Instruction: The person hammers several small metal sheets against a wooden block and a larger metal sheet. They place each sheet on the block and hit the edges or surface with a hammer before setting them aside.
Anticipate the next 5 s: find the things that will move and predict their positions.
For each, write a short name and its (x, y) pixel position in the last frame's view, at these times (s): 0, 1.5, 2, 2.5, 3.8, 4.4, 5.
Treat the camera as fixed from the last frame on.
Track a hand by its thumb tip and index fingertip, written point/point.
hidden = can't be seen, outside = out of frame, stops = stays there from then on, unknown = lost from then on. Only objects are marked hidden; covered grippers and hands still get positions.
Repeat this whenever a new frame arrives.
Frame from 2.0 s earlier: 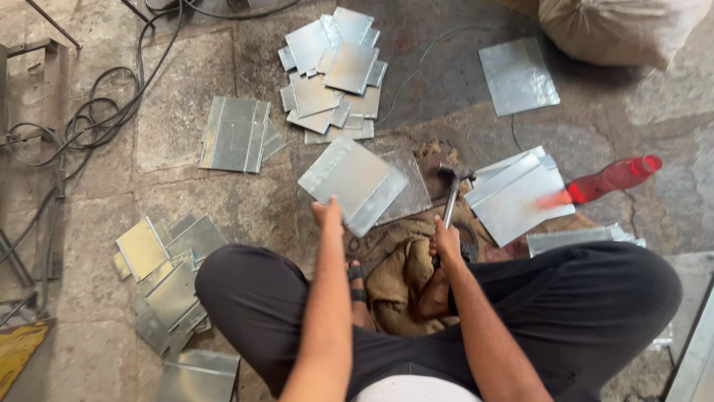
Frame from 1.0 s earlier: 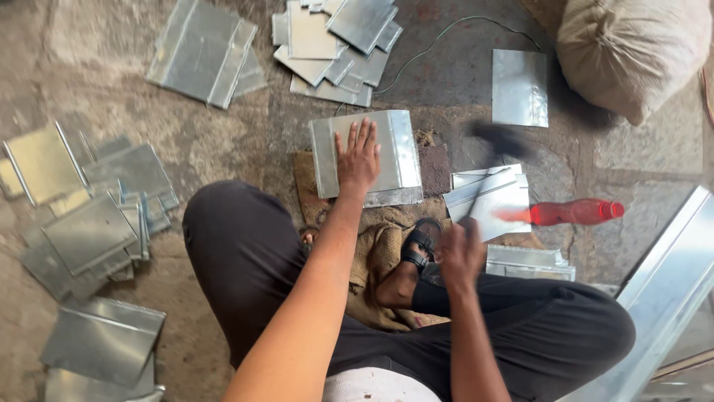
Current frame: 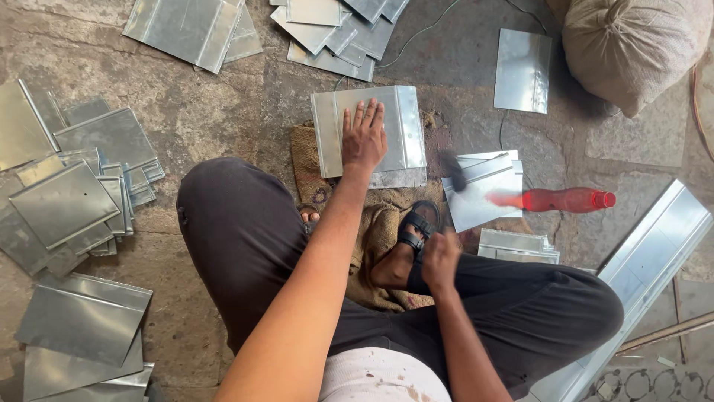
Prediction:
steel-handled hammer: (450, 198) (546, 150) (480, 142) (447, 160) (528, 143) (513, 132) (509, 132)
left hand: (382, 126)/(381, 100) (385, 121)/(385, 99) (385, 119)/(387, 100) (378, 117)/(386, 84) (383, 130)/(387, 103) (383, 137)/(389, 114) (383, 143)/(388, 120)
right hand: (437, 227)/(430, 231) (502, 212)/(481, 215) (473, 196)/(459, 211) (451, 199)/(443, 210) (501, 206)/(482, 213) (498, 198)/(477, 209) (489, 195)/(470, 206)

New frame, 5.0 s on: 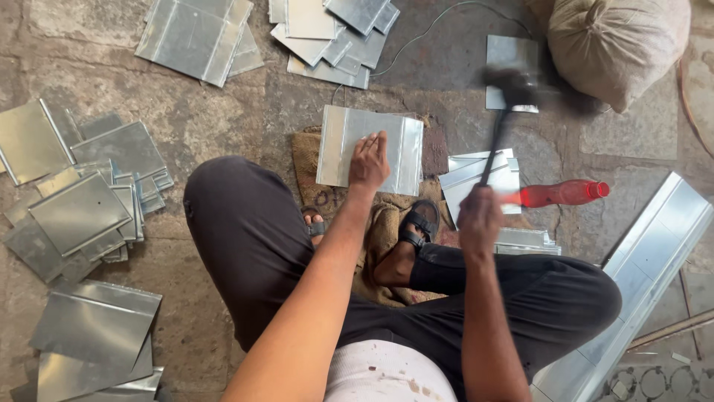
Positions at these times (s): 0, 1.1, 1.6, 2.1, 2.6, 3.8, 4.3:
steel-handled hammer: (500, 128) (461, 139) (425, 165) (425, 163) (434, 157) (432, 147) (410, 164)
small metal sheet with flattened seams: (369, 150) (369, 156) (367, 161) (366, 161) (366, 162) (366, 154) (353, 149)
left hand: (381, 147)/(384, 125) (380, 151)/(381, 130) (381, 162)/(382, 142) (383, 160)/(383, 140) (380, 162)/(381, 139) (342, 140)/(311, 136) (332, 140)/(302, 142)
right hand: (485, 190)/(467, 202) (461, 191)/(448, 205) (431, 197)/(429, 210) (437, 183)/(434, 192) (431, 188)/(425, 195) (437, 189)/(429, 201) (415, 197)/(412, 213)

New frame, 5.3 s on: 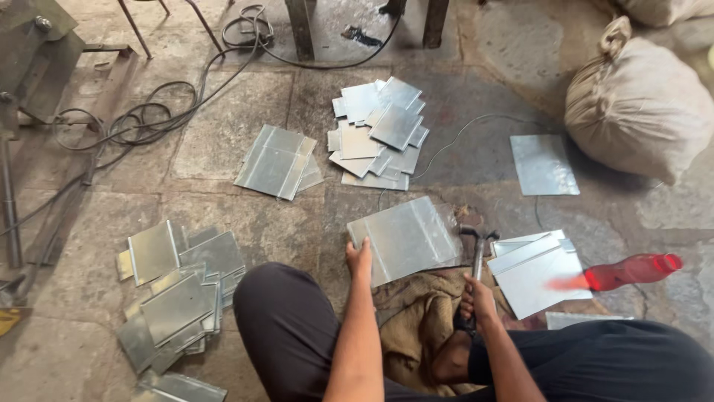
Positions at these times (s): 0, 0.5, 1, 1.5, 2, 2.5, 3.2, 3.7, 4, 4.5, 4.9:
steel-handled hammer: (477, 259) (474, 257) (459, 255) (444, 252) (441, 250) (440, 256) (452, 271) stops
small metal sheet with flattened seams: (403, 240) (399, 236) (398, 231) (391, 237) (363, 229) (285, 146) stops
small metal sheet with raised ribs: (586, 319) (586, 319) (586, 319) (586, 319) (586, 319) (586, 319) (586, 319) (586, 319) (586, 319) (688, 382) outside
left hand: (368, 227)/(352, 230) (368, 221)/(348, 226) (357, 217)/(350, 226) (344, 229)/(349, 237) (312, 234)/(318, 237) (331, 220)/(331, 226) (354, 226)/(352, 219) (340, 237)/(342, 223) (338, 234)/(341, 220) (347, 236)/(345, 221) (359, 229)/(357, 218)
right hand: (464, 270)/(468, 287) (454, 256)/(460, 264) unknown

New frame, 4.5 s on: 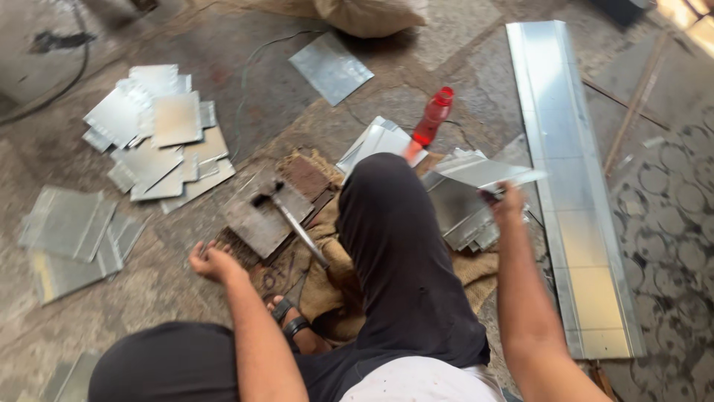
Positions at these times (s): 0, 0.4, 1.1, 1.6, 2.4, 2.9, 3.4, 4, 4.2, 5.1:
steel-handled hammer: (290, 221) (290, 221) (290, 221) (305, 239) (318, 174) (324, 197) (292, 199) (288, 170) (388, 156) (310, 215)
small metal sheet with raised ribs: (489, 171) (521, 58) (259, 209) (261, 215) (264, 216) (264, 214) (257, 222) (255, 215) stops
left hand: (210, 251)/(197, 240) (214, 237)/(205, 229) (261, 206)/(258, 198) (280, 208)/(267, 198) (286, 192)/(272, 181) (285, 190)/(273, 178) (263, 204)/(249, 188) (272, 194)/(257, 180) stops
right hand: (499, 171)/(496, 172) (566, 81)/(564, 71) (289, 198)/(288, 200) (313, 218)/(314, 241) (356, 202)/(352, 206) (351, 210)/(355, 216) (321, 209)/(325, 225) (331, 201)/(333, 205) (374, 196)/(370, 194) (345, 217)/(349, 215)

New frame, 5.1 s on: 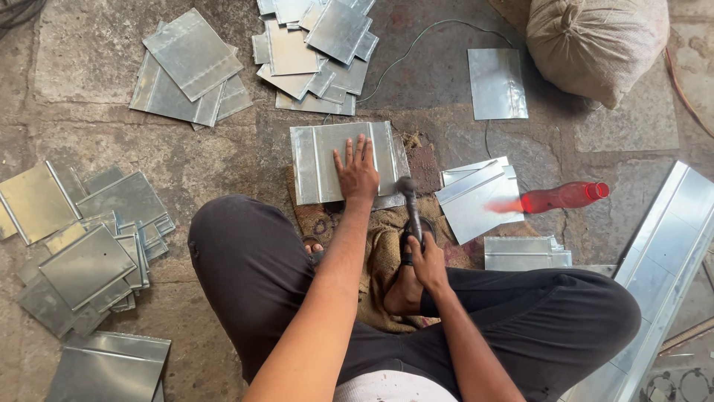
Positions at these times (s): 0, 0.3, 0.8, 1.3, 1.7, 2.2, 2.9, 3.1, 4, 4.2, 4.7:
steel-handled hammer: (413, 212) (518, 182) (432, 175) (420, 186) (519, 186) (522, 162) (566, 174) (460, 182) (445, 139) (560, 144) (457, 122)
left hand: (365, 161)/(368, 136) (365, 160)/(368, 135) (368, 163)/(368, 136) (365, 165)/(368, 136) (363, 171)/(367, 143) (364, 175)/(369, 148) (365, 182)/(371, 153) (365, 187)/(370, 156) (372, 184)/(373, 157) stops
right hand: (421, 227)/(422, 226) (484, 224)/(470, 219) (439, 211)/(432, 225) (429, 205)/(423, 223) (479, 218)/(460, 217) (497, 211)/(472, 216) (511, 208)/(484, 210) (438, 201)/(430, 209) (453, 181)/(441, 197) (504, 181)/(480, 177) (460, 167)/(443, 182)

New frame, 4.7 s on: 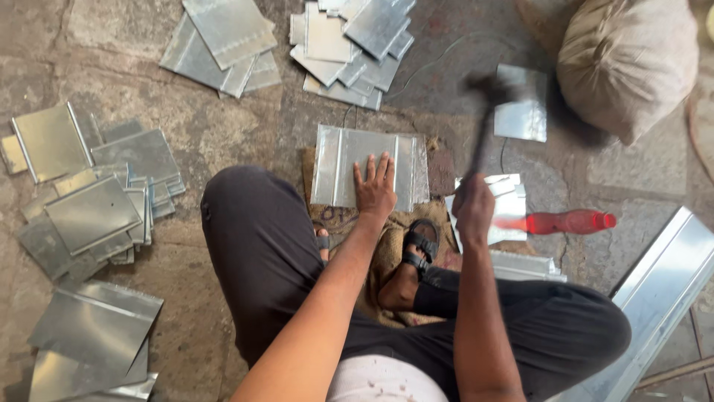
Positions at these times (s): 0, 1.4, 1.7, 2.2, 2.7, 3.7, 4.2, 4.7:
steel-handled hammer: (483, 132) (503, 183) (455, 172) (464, 191) (434, 197) (405, 179) (415, 188) (421, 193)
small metal sheet with raised ribs: (363, 168) (364, 166) (365, 163) (365, 163) (365, 160) (353, 151) (359, 140) (363, 149)
left hand: (383, 184)/(390, 157) (383, 177)/(389, 149) (388, 177)/(390, 149) (386, 175)/(390, 147) (388, 171)/(391, 143) (348, 178)/(314, 130) (346, 159)/(303, 117) (345, 160)/(314, 146)
right hand: (477, 177)/(457, 190) (475, 212)/(458, 220) (451, 214)/(438, 228) (453, 229)/(442, 240) (437, 222)/(427, 236) (402, 201)/(398, 206) (412, 208)/(406, 223) (416, 223)/(412, 236)

